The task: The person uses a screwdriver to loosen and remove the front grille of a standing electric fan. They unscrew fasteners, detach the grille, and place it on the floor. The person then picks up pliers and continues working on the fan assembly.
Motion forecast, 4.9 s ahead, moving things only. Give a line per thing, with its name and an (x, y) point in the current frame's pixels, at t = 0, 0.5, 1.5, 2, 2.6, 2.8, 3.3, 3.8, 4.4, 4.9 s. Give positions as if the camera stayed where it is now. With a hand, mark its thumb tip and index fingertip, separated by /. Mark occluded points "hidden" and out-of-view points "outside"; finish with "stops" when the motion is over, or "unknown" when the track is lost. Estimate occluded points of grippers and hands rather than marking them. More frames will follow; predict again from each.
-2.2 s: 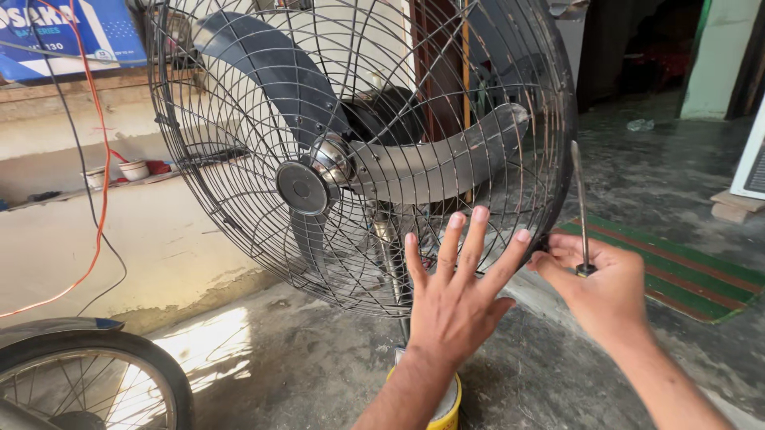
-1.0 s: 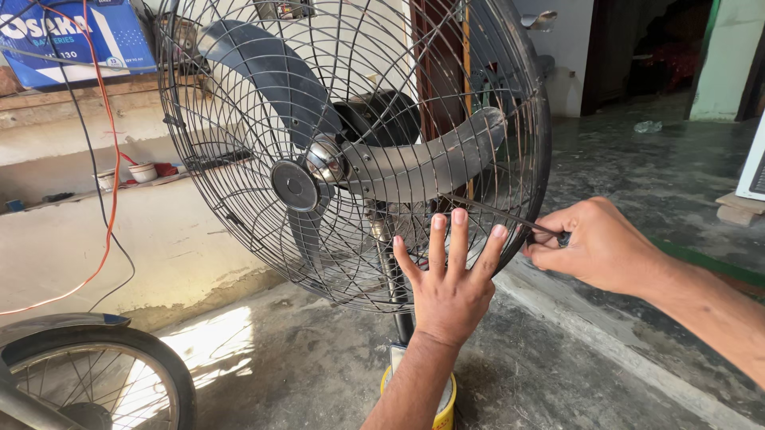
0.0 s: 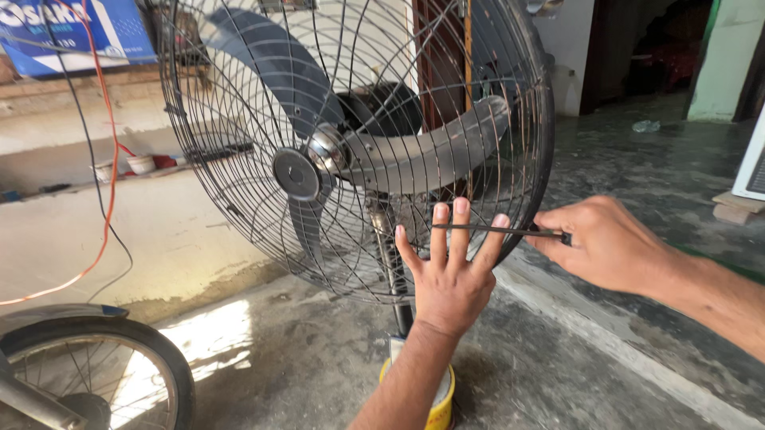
round black wire front grille: (327, 153) (325, 156) (331, 158) (347, 151) (351, 171) (352, 174) (355, 172) (364, 174) (374, 182) (378, 185)
screwdriver with yellow and black handle: (528, 233) (552, 233) (551, 212) (583, 208) (565, 274) (549, 282) (513, 273) (475, 289) (474, 305) (453, 344)
black pedestal fan: (368, 141) (367, 138) (362, 140) (370, 139) (370, 165) (370, 171) (369, 169) (371, 170) (376, 178) (382, 181)
left hand: (478, 260)/(502, 218) (479, 258)/(504, 216) (375, 293)/(346, 276) (377, 288)/(388, 288) (398, 282)/(406, 280) (401, 282)/(405, 284) (403, 285)/(407, 284) (411, 287)/(413, 284) (347, 292)/(354, 281) (333, 278)/(342, 279)
right hand: (527, 247)/(522, 225) (521, 246)/(516, 225) (524, 226)/(528, 216) (545, 220)/(553, 218) (542, 209)/(545, 212) (537, 214)/(542, 220) (461, 252)/(501, 246) (422, 274)/(460, 267) (428, 279)/(458, 278) (440, 285)/(461, 280)

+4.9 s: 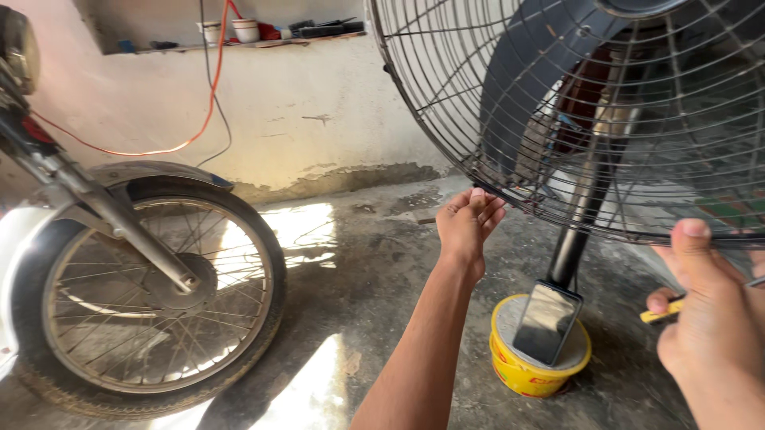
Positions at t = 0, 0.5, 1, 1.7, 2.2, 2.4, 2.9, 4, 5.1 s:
round black wire front grille: (610, 66) (590, 68) (595, 59) (617, 40) (605, 39) (616, 36) (609, 34) (624, 32) (566, 37)
screwdriver with yellow and black handle: (675, 307) (652, 303) (650, 300) (634, 243) (601, 237) (605, 237) (613, 238) (618, 240) (547, 250)
black pedestal fan: (622, 60) (606, 62) (612, 53) (619, 47) (617, 42) (626, 42) (620, 42) (623, 39) (618, 31)
left hand: (479, 190)/(489, 193) (465, 183)/(474, 176) (466, 181)/(478, 175) (468, 187)/(483, 180) (466, 179)/(485, 191) (468, 179)/(485, 189) (467, 195)/(484, 198) (477, 202)/(484, 194) (428, 126)/(433, 141)
right hand: (691, 225)/(711, 226) (673, 220)/(660, 230) (677, 217)/(660, 233) (565, 188)/(621, 206) (550, 178)/(590, 199) (557, 176)/(588, 196) (558, 180)/(592, 203) (568, 180)/(582, 197) (568, 181)/(577, 198)

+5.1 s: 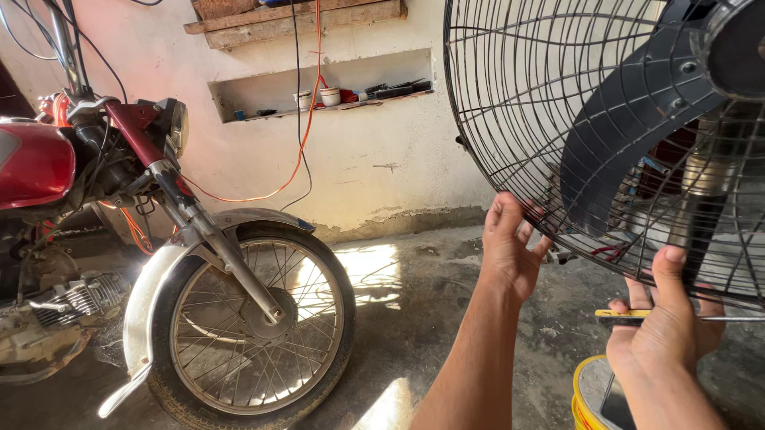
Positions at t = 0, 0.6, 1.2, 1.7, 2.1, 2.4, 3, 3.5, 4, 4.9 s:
round black wire front grille: (657, 107) (640, 103) (628, 111) (638, 107) (643, 99) (642, 104) (686, 89) (732, 81) (738, 82) (740, 77)
screwdriver with yellow and black handle: (651, 317) (602, 296) (533, 249) (534, 243) (530, 245) (530, 245) (534, 248) (688, 333) (755, 409) outside
black pedestal fan: (717, 102) (700, 103) (683, 111) (691, 107) (698, 93) (699, 93) (726, 82) (722, 88) (728, 92) (756, 73)
left hand: (514, 188)/(518, 200) (530, 199)/(519, 197) (522, 195)/(518, 205) (451, 141)/(466, 137) (454, 157)/(466, 162) (459, 177)/(468, 177) (548, 96)/(441, 94) (532, 106)/(443, 100) (529, 109)/(450, 109) (525, 111)/(443, 115)
right hand: (672, 246)/(684, 262) (581, 227)/(571, 251) (627, 214)/(534, 212) (622, 209)/(553, 211) (616, 209)/(546, 208) (614, 209)/(546, 217) (614, 213)/(534, 226) (650, 271)/(646, 292) outside/(714, 427) outside

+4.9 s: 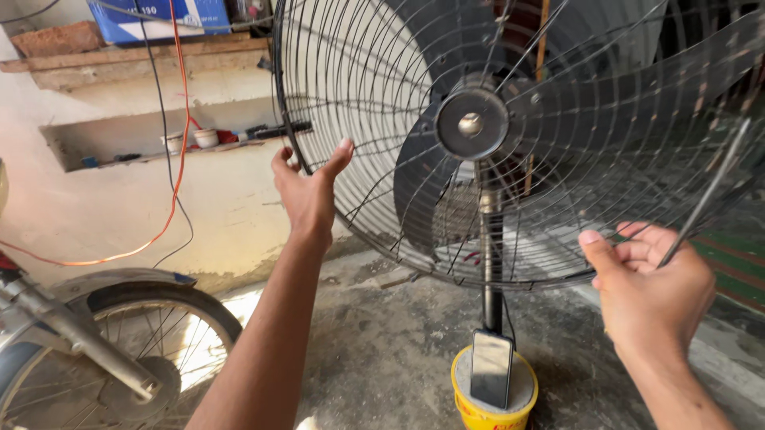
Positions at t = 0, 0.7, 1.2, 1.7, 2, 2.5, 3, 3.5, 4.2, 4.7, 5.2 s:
round black wire front grille: (478, 122) (480, 121) (478, 126) (480, 129) (485, 132) (485, 127) (487, 126) (455, 153) (316, 264) (244, 403) outside
screwdriver with yellow and black handle: (687, 227) (677, 221) (673, 217) (670, 233) (675, 234) (684, 223) (679, 218) (674, 263) (494, 340) (400, 388) outside
black pedestal fan: (484, 119) (481, 119) (478, 119) (484, 121) (487, 123) (487, 116) (487, 112) (486, 294) stops
left hand: (348, 148)/(285, 151) (347, 143)/(280, 151) (276, 148)/(285, 161) (275, 133)/(289, 154) (301, 137)/(285, 145) (443, 201)/(370, 190) (432, 192)/(368, 188) (403, 228)/(343, 224) (273, 366)/(236, 369) outside outside
right hand: (587, 235)/(619, 230) (585, 234)/(614, 234) (582, 235)/(612, 234) (585, 238)/(615, 239) (589, 240)/(618, 239) (591, 231)/(616, 233) (598, 236)/(620, 249) (584, 266)/(613, 282) (442, 343)/(469, 342) (374, 394)/(391, 392) (401, 422)/(402, 397)

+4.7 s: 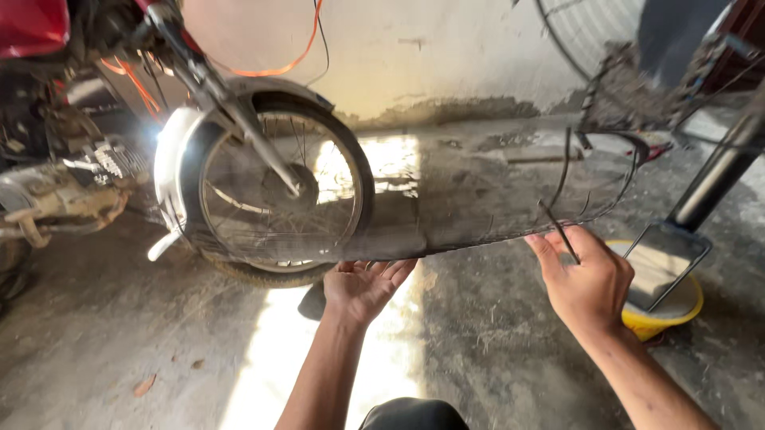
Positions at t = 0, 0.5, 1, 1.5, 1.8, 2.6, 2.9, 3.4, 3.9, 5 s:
round black wire front grille: (400, 209) (430, 275) (427, 296) (440, 307) (442, 311) (464, 310) (472, 310) (471, 294) (461, 295) (461, 295)
screwdriver with yellow and black handle: (567, 241) (544, 288) (513, 326) (533, 353) (523, 352) outside outside (531, 421) (523, 377) (660, 338)
left hand: (347, 255)/(383, 248) (363, 268)/(384, 259) (374, 298)/(398, 283) (360, 352)/(404, 330) (343, 373)/(395, 347) (365, 402)/(409, 390) (366, 383)/(401, 381) (374, 330)/(389, 343) (383, 273)/(408, 281) (613, 252)/(618, 251)
right hand: (533, 238)/(552, 242) (537, 278)/(546, 257) (518, 331)/(533, 293) (537, 353)/(546, 311) (535, 371)/(544, 375) (548, 418)/outside (537, 425)/(533, 428) (527, 393)/(519, 385) (525, 343)/(524, 334) (667, 370)/(659, 371)

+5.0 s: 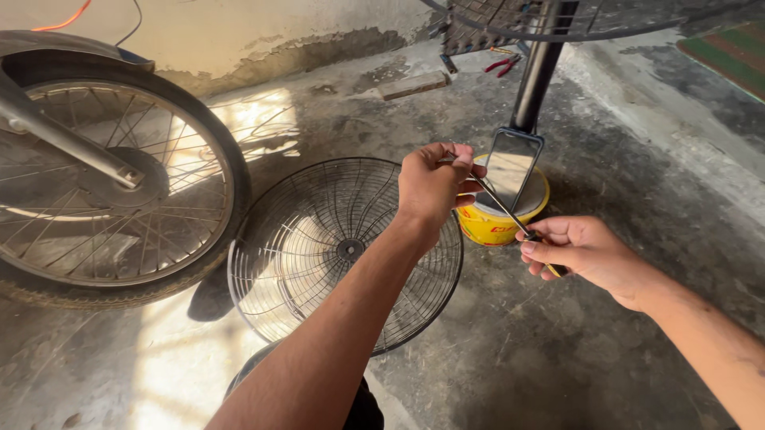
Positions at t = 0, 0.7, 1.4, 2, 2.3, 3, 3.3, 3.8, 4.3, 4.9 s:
screwdriver with yellow and black handle: (516, 222) (485, 160) (454, 166) (457, 160) (463, 157) (459, 161) (456, 161) (475, 160) (481, 163) (481, 164)
black smartphone: (509, 171) (509, 171) (510, 170) (515, 180) (494, 195) (508, 193) (511, 199) (528, 163) (518, 158) (524, 161)
left hand: (467, 155)/(471, 152) (472, 132)/(482, 141) (441, 142)/(449, 151) (440, 133)/(449, 142) (445, 133)/(455, 140) (443, 134)/(451, 142) (441, 133)/(448, 143) (458, 129)/(466, 140) (462, 136)/(474, 144) (464, 137)/(474, 145)
right hand: (526, 248)/(521, 250) (520, 203)/(513, 197) (529, 183)/(484, 167) (514, 186)/(503, 173) (513, 217)/(517, 168) (506, 224)/(542, 186) (542, 201)/(518, 170) (520, 181)/(501, 167) (515, 185)/(498, 167) (524, 195)/(497, 170)

